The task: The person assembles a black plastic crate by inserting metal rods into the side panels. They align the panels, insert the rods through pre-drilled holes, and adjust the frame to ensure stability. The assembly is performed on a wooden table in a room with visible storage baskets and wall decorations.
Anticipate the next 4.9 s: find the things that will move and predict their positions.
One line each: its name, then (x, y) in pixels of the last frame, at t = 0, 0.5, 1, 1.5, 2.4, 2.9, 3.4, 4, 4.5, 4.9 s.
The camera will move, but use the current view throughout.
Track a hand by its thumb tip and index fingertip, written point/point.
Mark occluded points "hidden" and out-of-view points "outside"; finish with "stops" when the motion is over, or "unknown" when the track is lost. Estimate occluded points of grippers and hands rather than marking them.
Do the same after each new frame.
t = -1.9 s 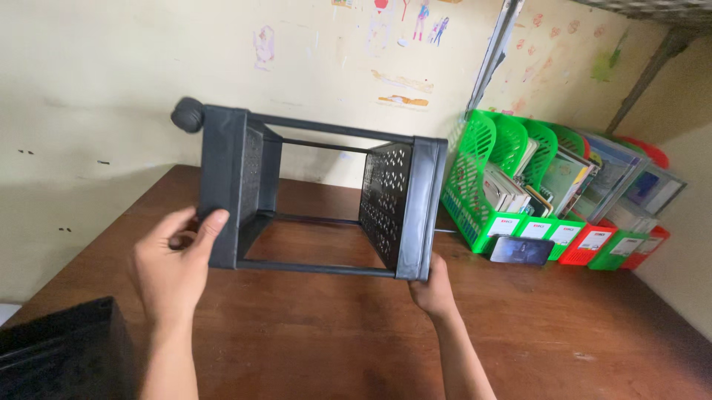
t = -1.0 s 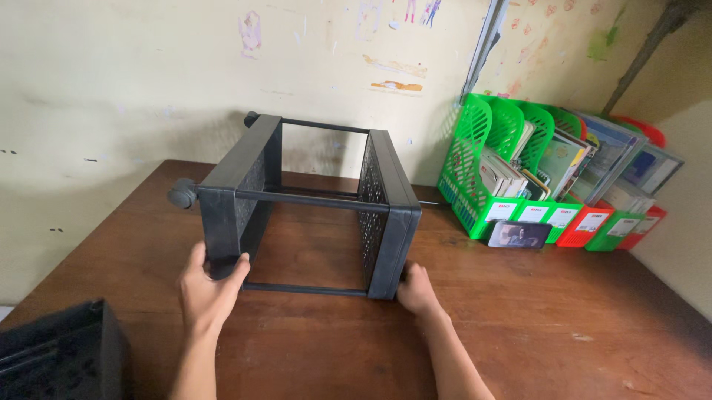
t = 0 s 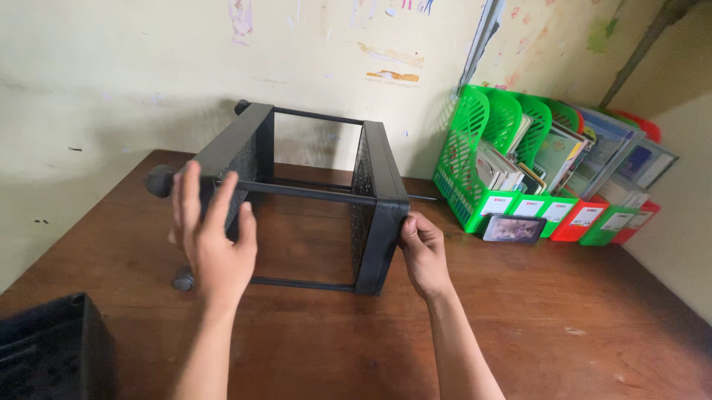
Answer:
black plastic wheeled rack frame: (298, 200) (273, 203) (265, 204) (265, 197) (251, 215) stops
black metal rod: hidden hidden hidden hidden outside outside outside outside (14, 349) (9, 362)
left hand: (245, 210)/(234, 178) (351, 245)/(331, 200) (319, 242)/(293, 211) (277, 217)/(277, 196) (246, 317)/(245, 301) (260, 370)/(259, 348) (263, 386)/(262, 364) outside outside outside
right hand: (410, 221)/(390, 218) (381, 233)/(374, 241) (338, 257)/(329, 246) (286, 268)/(280, 248) (302, 314)/(299, 301) (305, 366)/(299, 356) (312, 380)/(306, 371) outside outside outside

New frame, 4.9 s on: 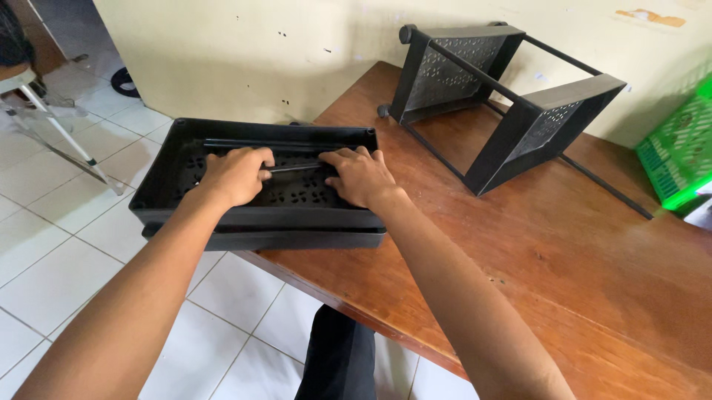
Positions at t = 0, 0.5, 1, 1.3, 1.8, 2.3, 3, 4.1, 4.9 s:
black plastic wheeled rack frame: (498, 104) (498, 104) (498, 104) (498, 104) (498, 104) (512, 90) (513, 94) (512, 93) (506, 96)
black metal rod: (287, 169) (325, 132) (478, 176) (507, 202) (509, 190) (553, 176) (577, 178) (578, 181) (580, 174)
left hand: (263, 177)/(269, 169) (316, 136)/(311, 129) (489, 179)/(488, 172) (506, 186)/(504, 174) (519, 154)/(501, 125) (535, 114)/(532, 87) (544, 126)/(544, 95) (541, 124)/(539, 92) (541, 126)/(532, 93)
right hand: (329, 181)/(324, 156) (385, 141)/(382, 128) (553, 200)/(562, 196) (577, 221)/(581, 215) (576, 205)/(579, 197) (641, 190)/(640, 185) (671, 190)/(661, 165) (640, 180)/(643, 156) (644, 164)/(643, 166)

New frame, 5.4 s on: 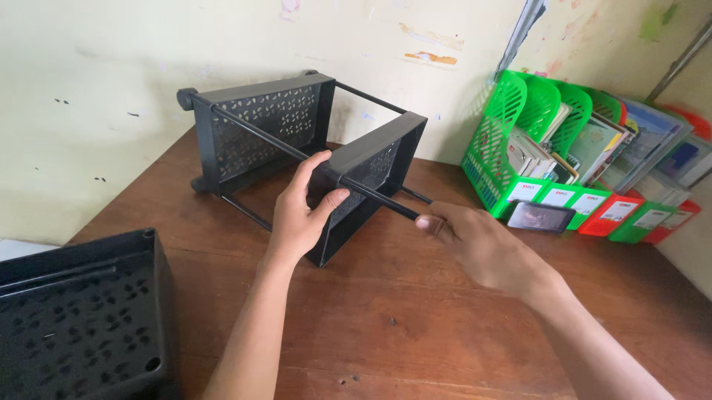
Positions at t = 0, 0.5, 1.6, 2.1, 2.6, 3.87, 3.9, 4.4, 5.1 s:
right hand: (415, 216)/(423, 221) (415, 226)/(432, 220) (399, 228)/(423, 216) (400, 203)/(423, 238) (391, 228)/(423, 230) (385, 207)/(416, 240) (386, 205)/(418, 244) (383, 217)/(407, 218) (392, 205)/(414, 235)

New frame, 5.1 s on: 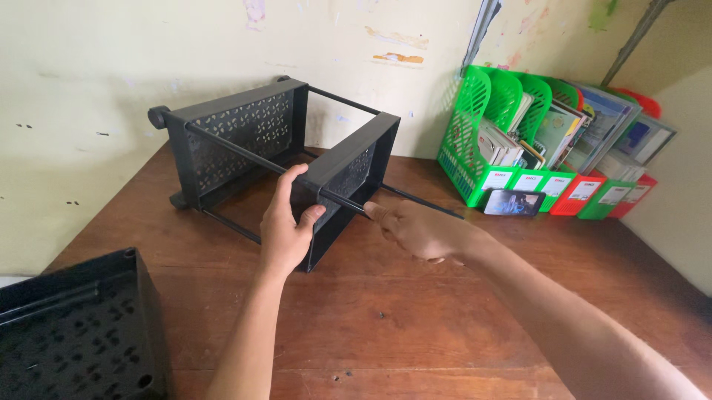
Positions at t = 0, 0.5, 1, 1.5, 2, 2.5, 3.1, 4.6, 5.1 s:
black metal rod: (389, 222) (393, 226) (391, 223) (412, 230) (406, 223) (415, 227) (411, 225) (402, 224) (404, 225)
left hand: (322, 207)/(305, 168) (323, 207)/(306, 168) (326, 204)/(306, 165) (341, 214)/(320, 171) (343, 213)/(320, 171) (342, 211)/(320, 169) (338, 209)/(318, 168) stops
right hand: (370, 207)/(393, 235) (363, 222)/(391, 230) (372, 206)/(392, 235) (341, 203)/(362, 204) (339, 194)/(346, 197) (342, 202)/(359, 203) (369, 217)/(388, 212) (379, 211)/(413, 235) (378, 218)/(406, 229)

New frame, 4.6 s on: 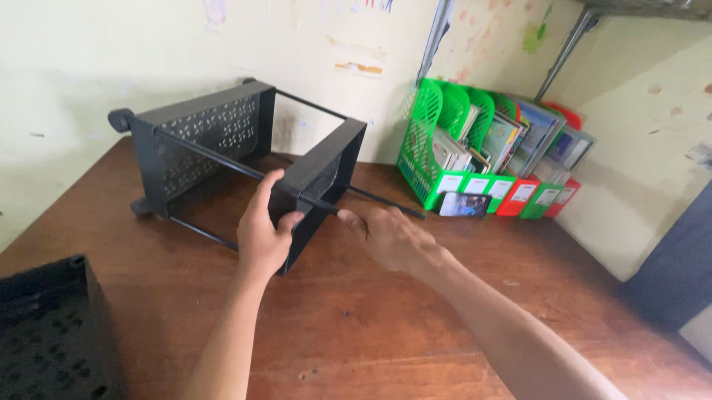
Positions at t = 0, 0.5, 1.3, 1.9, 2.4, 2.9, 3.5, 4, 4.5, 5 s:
black metal rod: (365, 222) (366, 225) (364, 223) (367, 225) (370, 224) (368, 223) (367, 224) (366, 223) (356, 219) (322, 234)
left hand: (300, 210)/(280, 169) (302, 209)/(280, 168) (300, 208)/(280, 166) (299, 211)/(279, 170) (300, 210)/(280, 168) (301, 211)/(281, 168) (297, 212)/(277, 171) (300, 212)/(272, 170) (286, 260)/(260, 221) (257, 260)/(234, 228)
right hand: (342, 210)/(376, 233) (342, 218)/(369, 228) (363, 234)/(379, 219) (385, 231)/(403, 242) (384, 241)/(411, 239) (384, 226)/(420, 253) (376, 228)/(398, 242) (379, 229)/(402, 254) (421, 246)/(391, 263) (391, 266)/(389, 273)

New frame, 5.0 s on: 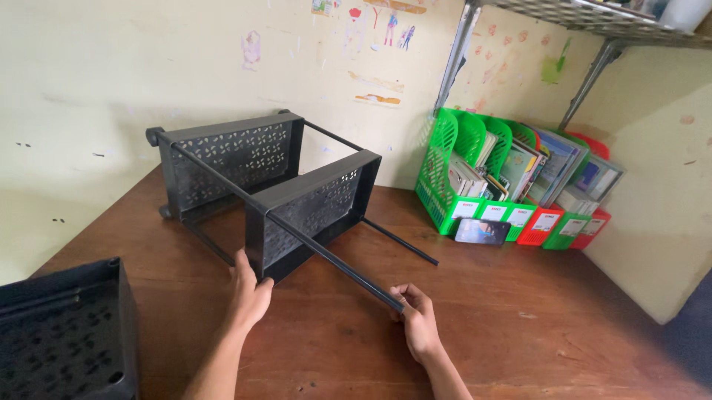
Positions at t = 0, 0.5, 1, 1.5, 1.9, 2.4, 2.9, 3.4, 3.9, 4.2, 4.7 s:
black plastic wheeled rack frame: (265, 191) (267, 190) (263, 192) (305, 200) (306, 193) (303, 192) (309, 181) (314, 181) (314, 181) (316, 188) (312, 191)
black metal rod: (328, 256) (315, 254) (263, 268) (236, 292) (203, 254) (147, 215) (188, 205) (192, 210) stops
left hand: (268, 278)/(249, 246) (255, 276)/(238, 231) (223, 252)/(212, 233) (237, 256)/(226, 232) (245, 272)/(205, 246) (292, 287)/(287, 264) (294, 284)/(293, 267) (293, 284)/(292, 269) (292, 301)/(289, 278) (280, 307)/(275, 285) (275, 299)/(271, 281)
right hand: (394, 291)/(393, 298) (395, 295)/(393, 299) (406, 282)/(422, 268) (408, 297)/(416, 296) (399, 308)/(407, 299) (357, 320)/(374, 320) (378, 291)/(386, 290) (387, 284)/(394, 284) (387, 303)/(397, 297) (386, 317)/(396, 312) (379, 326)/(391, 317)

